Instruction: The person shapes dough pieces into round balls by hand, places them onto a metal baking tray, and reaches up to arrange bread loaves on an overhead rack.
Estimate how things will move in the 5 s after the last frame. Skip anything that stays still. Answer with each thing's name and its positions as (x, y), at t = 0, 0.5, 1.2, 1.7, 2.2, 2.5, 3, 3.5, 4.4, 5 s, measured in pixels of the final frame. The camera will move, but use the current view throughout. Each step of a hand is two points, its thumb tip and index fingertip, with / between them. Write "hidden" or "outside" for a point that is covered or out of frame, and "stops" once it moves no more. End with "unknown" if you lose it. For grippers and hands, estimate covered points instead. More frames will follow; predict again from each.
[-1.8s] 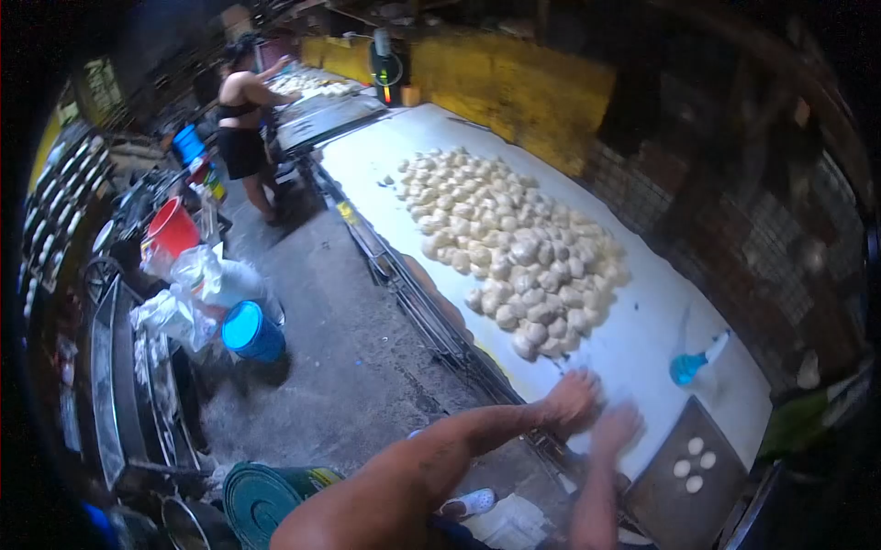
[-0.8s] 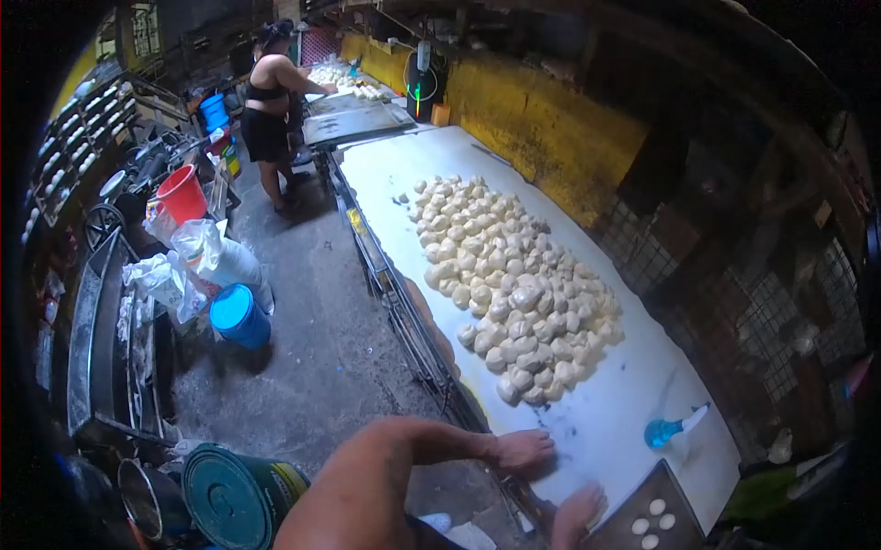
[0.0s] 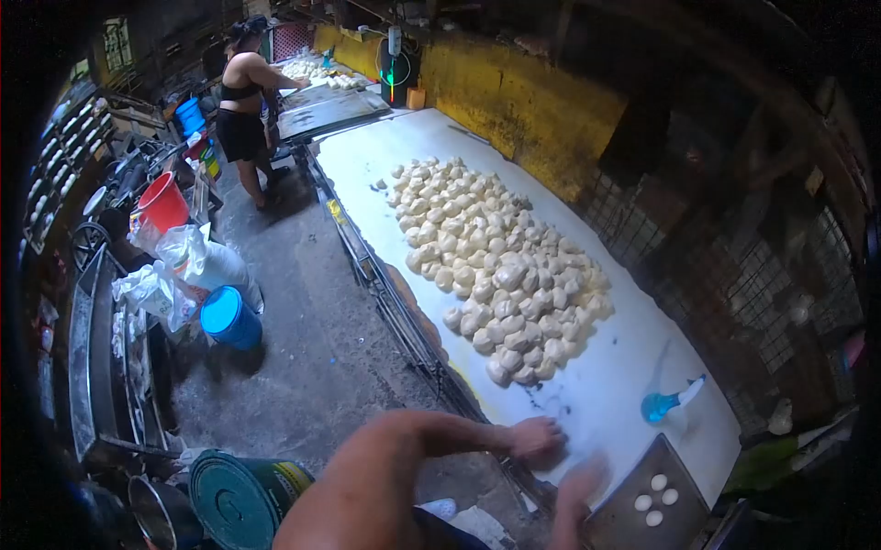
left hand: (560, 451)/(564, 444) (563, 449)/(568, 442) (573, 436)/(579, 428) (568, 448)/(564, 444) (567, 446)/(568, 440) (577, 435)/(575, 429) (576, 434)/(577, 426) (563, 450)/(563, 443) (572, 436)/(590, 421) (595, 457)/(611, 445)
right hand: (593, 458)/(602, 446) (601, 462)/(609, 450) (606, 444)/(616, 429) (595, 457)/(610, 440) (602, 455)/(614, 437) (610, 445)/(621, 428) (613, 445)/(624, 431) (610, 458)/(619, 443) (622, 431)/(630, 418) (623, 472)/(633, 462)

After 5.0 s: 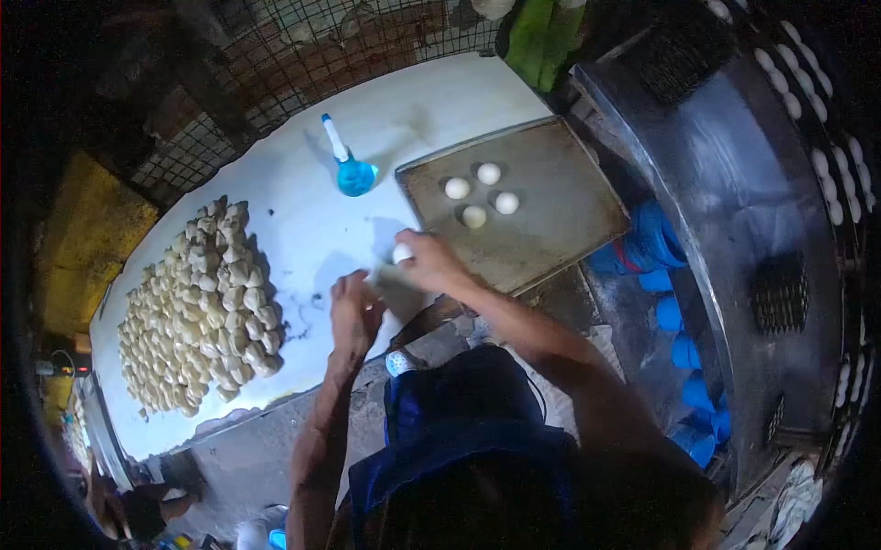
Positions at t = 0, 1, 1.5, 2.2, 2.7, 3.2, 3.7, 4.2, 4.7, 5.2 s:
round dough ball: (402, 253) (524, 237) (529, 234) (537, 238) (513, 257) stops
round dough ball: hidden hidden hidden hidden hidden hidden (331, 331) (357, 376) hidden hidden
round dough ball: hidden hidden hidden hidden hidden hidden (341, 327) (365, 379) hidden hidden
left hand: (376, 301)/(366, 279) (499, 261)/(488, 240) (501, 257)/(488, 238) (486, 265)/(461, 244) (253, 264)/(246, 255) (263, 296)/(258, 296) (324, 332)/(325, 329) (354, 378)/(357, 379) (365, 374)/(358, 368) (346, 309)/(333, 309)
right hand: (406, 270)/(400, 250) (523, 249)/(526, 223) (532, 241)/(531, 221) (536, 236)/(539, 211) (384, 306)/(375, 277) (378, 310)/(364, 276) (348, 327)/(335, 296) (378, 380)/(344, 364) (423, 317)/(427, 303) (378, 279)/(380, 272)

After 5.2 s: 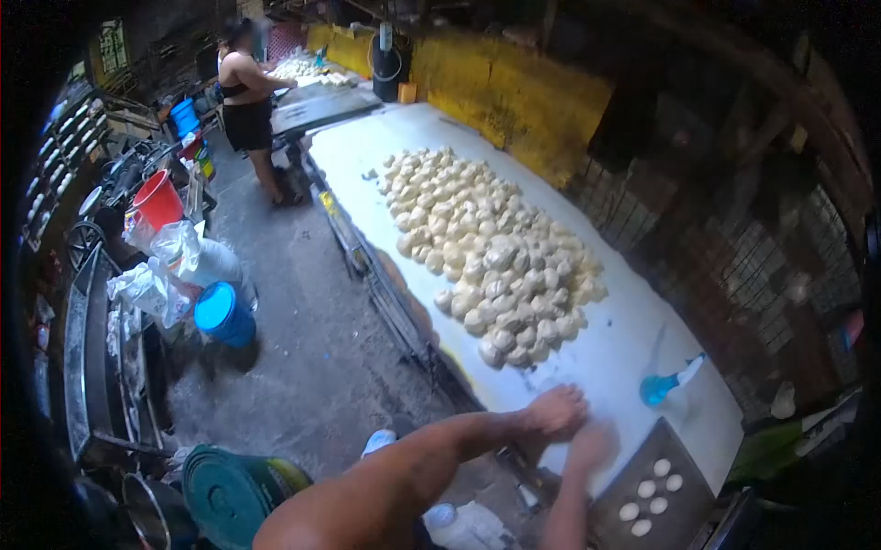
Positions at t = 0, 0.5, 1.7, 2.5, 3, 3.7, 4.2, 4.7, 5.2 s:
left hand: (567, 419)/(564, 408) (551, 431)/(553, 423) (570, 408)/(574, 398) (565, 427)/(564, 421) (573, 413)/(571, 407) (560, 424)/(559, 418) (556, 440)/(549, 433) (557, 431)/(557, 425) (554, 420)/(554, 413)
right hand: (592, 437)/(597, 437) (583, 443)/(588, 433) (606, 420)/(613, 406) (604, 439)/(612, 426) (606, 436)/(614, 419) (598, 445)/(607, 429) (597, 452)/(605, 434) (604, 448)/(613, 432) (608, 441)/(617, 427)

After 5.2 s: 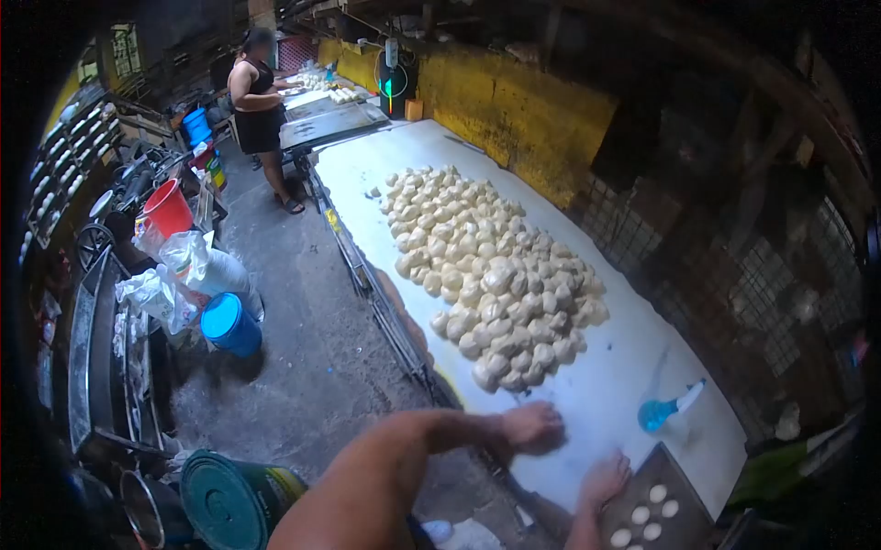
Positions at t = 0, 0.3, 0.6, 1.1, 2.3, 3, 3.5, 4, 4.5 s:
round dough ball: hidden hidden hidden hidden (693, 519) (675, 534) (685, 520) stops
round dough ball: hidden hidden hidden hidden (706, 529) (690, 545) (694, 530) stops
left hand: (554, 433)/(554, 426) (556, 435)/(554, 429) (571, 421)/(569, 414) (569, 426)/(574, 410) (688, 524)/(699, 512) (676, 531)/(678, 526) (588, 359)/(589, 352) (615, 462)/(636, 454) (524, 435)/(527, 428)
right hand: (610, 455)/(619, 441) (600, 452)/(608, 436) (605, 436)/(611, 419) (605, 428)/(613, 412) (698, 530)/(707, 523) (682, 549)/(696, 538) outside (631, 472)/(647, 462) (627, 471)/(633, 466)

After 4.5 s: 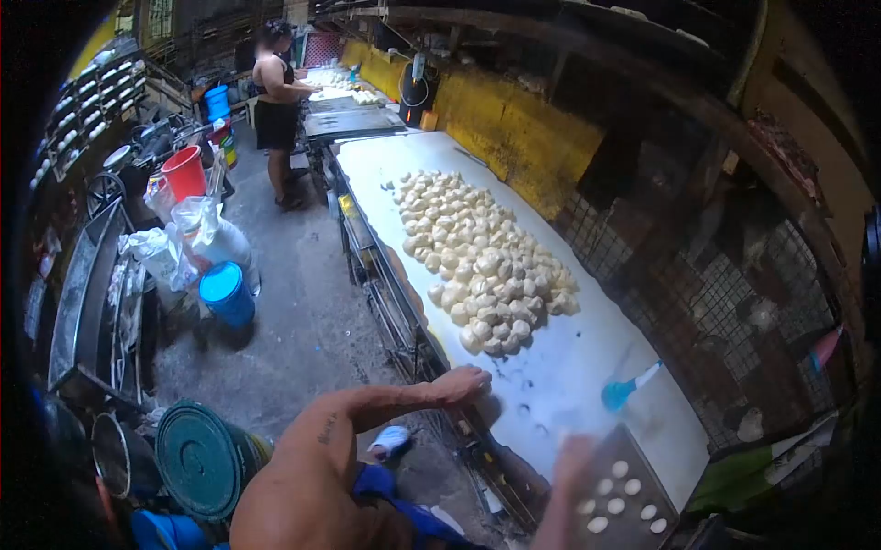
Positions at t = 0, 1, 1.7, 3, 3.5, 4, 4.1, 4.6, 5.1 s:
left hand: (499, 393)/(502, 388) (530, 383)/(532, 374) (518, 402)/(519, 392) (525, 392)/(528, 386) (518, 391)/(520, 387) (530, 392)/(540, 385) (534, 388)/(545, 381) (546, 385)/(557, 376) (544, 383)/(542, 379)
right hand: (590, 440)/(596, 437) (573, 406)/(579, 401) (556, 424)/(564, 413) (570, 420)/(577, 410) (562, 412)/(570, 399) (579, 418)/(591, 406) (582, 418)/(594, 407) (593, 407)/(604, 394) (582, 416)/(589, 399)

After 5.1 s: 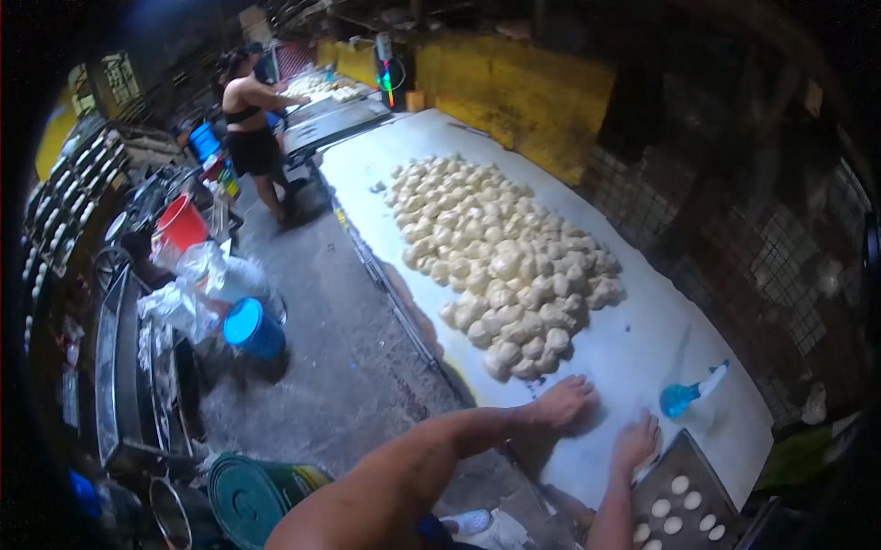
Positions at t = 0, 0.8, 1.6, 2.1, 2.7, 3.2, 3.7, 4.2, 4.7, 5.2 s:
round dough ball: (716, 532) (716, 532) (716, 532) (716, 532) (716, 532) (720, 536) (719, 536) (715, 537) (714, 536) (735, 547)
round dough ball: hidden hidden hidden (680, 497) outside outside outside outside outside outside
left hand: (579, 417)/(576, 413) (582, 399)/(582, 390) (601, 375)/(603, 366) (642, 488)/(663, 478) outside/(695, 541) (699, 534)/(714, 521) (701, 531)/(715, 517) outside/(700, 535) (699, 538)/(714, 522) (700, 537)/(718, 521)
right hand: (627, 440)/(636, 419) (631, 427)/(635, 413) (630, 392)/(637, 380) (669, 505)/(682, 487) outside (709, 541)/(720, 530) (712, 540)/(720, 531) outside outside/(720, 539) outside/(747, 539)

